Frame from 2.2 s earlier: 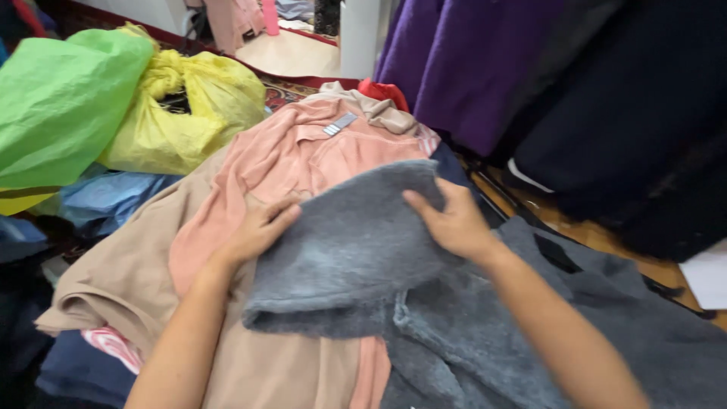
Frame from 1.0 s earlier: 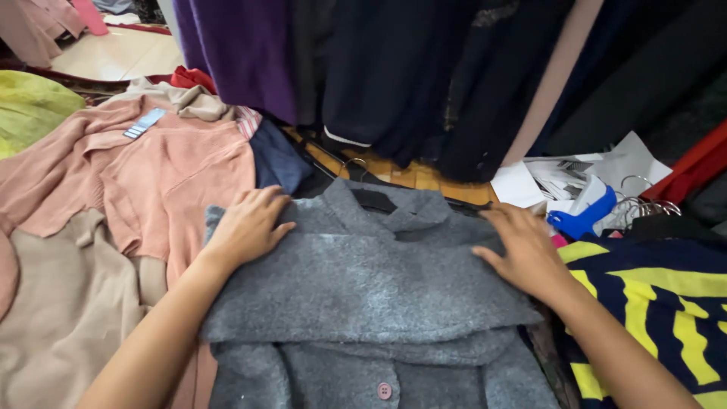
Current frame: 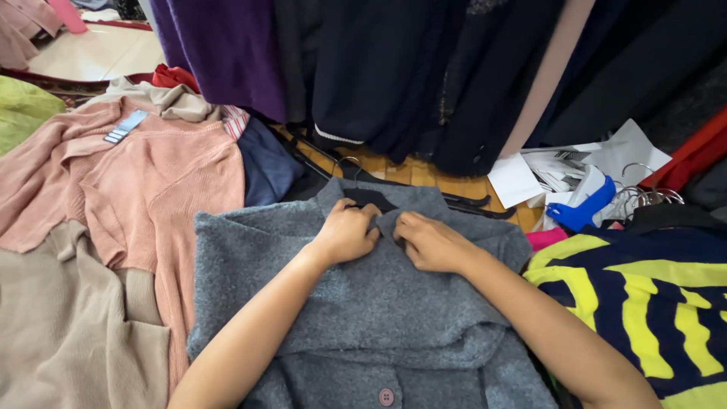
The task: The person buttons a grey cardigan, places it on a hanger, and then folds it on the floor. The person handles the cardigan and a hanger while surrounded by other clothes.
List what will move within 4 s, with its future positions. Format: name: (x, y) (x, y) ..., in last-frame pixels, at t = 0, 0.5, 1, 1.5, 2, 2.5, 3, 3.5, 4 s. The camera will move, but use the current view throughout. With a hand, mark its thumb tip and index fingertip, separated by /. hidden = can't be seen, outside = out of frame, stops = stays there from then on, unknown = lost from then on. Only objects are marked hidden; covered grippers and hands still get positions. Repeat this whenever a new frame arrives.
grey buttoned cardigan on a black hanger: (369, 307) (369, 308) (371, 307) (373, 296) (372, 296) (369, 310) (363, 314) (364, 317) (361, 322)
left hand: (377, 233)/(374, 218) (375, 238)/(371, 223) (341, 199)/(327, 177) (317, 204)/(309, 187) (311, 204)/(296, 186) (226, 234)/(199, 241) (238, 232)/(225, 233) (235, 229)/(218, 229) (215, 236)/(201, 232)
right hand: (408, 245)/(403, 241) (398, 235)/(400, 219) (404, 209)/(414, 200) (418, 196)/(429, 181) (479, 242)/(483, 224) (531, 217)/(517, 213) (493, 250)/(514, 217) (482, 332)/(474, 260) (525, 362)/(524, 304)

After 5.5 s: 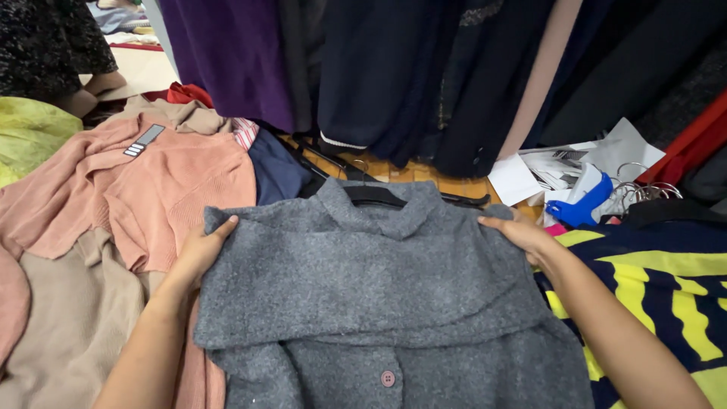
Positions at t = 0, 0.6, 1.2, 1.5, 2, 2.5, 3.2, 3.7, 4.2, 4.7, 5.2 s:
grey buttoned cardigan on a black hanger: (373, 301) (356, 296) (317, 306) (364, 314) (671, 337) (646, 323) (663, 323) (662, 328) (668, 349) (659, 351) (704, 361)
left hand: (236, 217)/(230, 228) (172, 204)/(161, 194) (152, 215)/(141, 222) (181, 208)/(156, 206) (473, 201)/(465, 197) (506, 240)/(486, 239) (540, 252)/(513, 243) (544, 379)/(525, 354) (502, 326)/(525, 303) (576, 396)/(561, 373) (572, 286)/(543, 276)
right hand: (474, 220)/(485, 216) (523, 204)/(535, 197) (475, 218)/(485, 209) (569, 215)/(584, 202) outside outside outside outside outside outside outside

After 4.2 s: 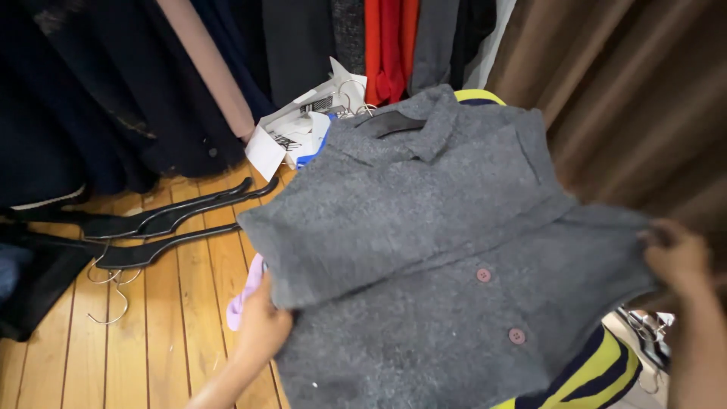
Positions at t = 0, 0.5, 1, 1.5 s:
left hand: (275, 306)/(293, 273) (334, 337)/(336, 318) (293, 246)/(294, 242) (341, 208)/(322, 165)
right hand: (643, 237)/(650, 225) (647, 230)/(643, 258) (514, 190)/(518, 185) (454, 144)/(452, 144)

